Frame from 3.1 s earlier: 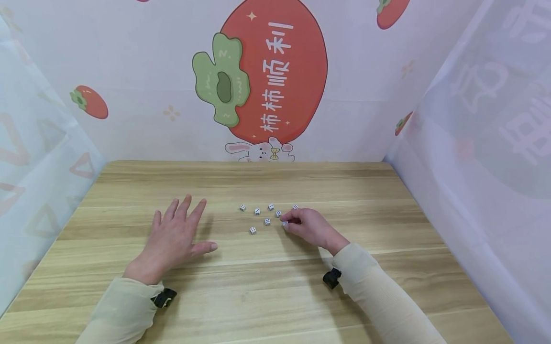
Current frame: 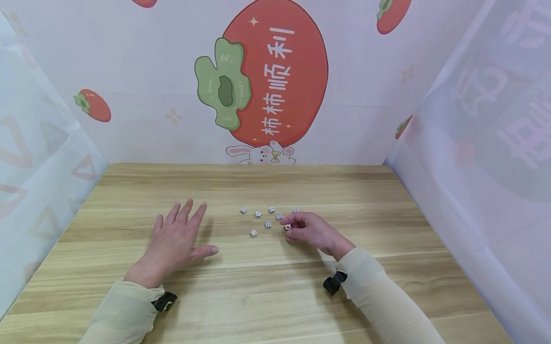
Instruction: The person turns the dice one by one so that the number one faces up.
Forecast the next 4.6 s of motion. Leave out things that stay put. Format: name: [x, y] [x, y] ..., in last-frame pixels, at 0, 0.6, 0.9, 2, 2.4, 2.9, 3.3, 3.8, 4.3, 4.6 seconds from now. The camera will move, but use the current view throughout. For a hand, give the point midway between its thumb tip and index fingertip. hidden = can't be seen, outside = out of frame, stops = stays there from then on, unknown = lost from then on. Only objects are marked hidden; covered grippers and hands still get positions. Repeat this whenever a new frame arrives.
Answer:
small white die: [288, 227] [288, 227] [288, 228] [295, 228] [302, 223] [313, 214] stops
right hand: [280, 231] [280, 231] [282, 231] [289, 231] [297, 226] [308, 216] stops

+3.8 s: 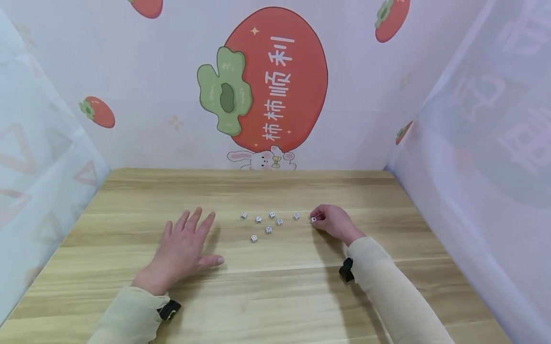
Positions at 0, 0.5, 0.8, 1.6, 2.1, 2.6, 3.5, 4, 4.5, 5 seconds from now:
left hand: [212, 237] [217, 237] [227, 237] [246, 240] [249, 241] [250, 242] [250, 240] [247, 234] stops

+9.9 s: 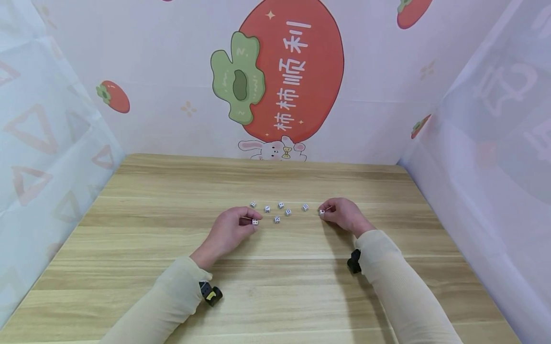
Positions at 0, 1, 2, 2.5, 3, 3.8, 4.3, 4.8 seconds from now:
small white die: [255, 223] [255, 221] [241, 209] [231, 204] [228, 208] stops
left hand: [254, 225] [253, 223] [239, 210] [227, 207] [225, 211] stops

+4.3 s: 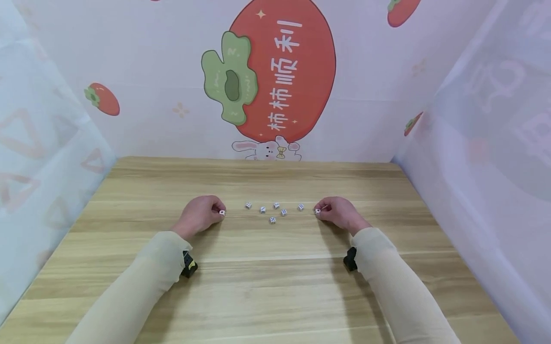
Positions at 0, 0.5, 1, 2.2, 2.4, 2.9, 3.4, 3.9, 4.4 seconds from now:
right hand: [313, 214] [315, 214] [316, 214] [316, 214] [316, 214] [317, 212] [319, 205] [299, 208] [273, 219]

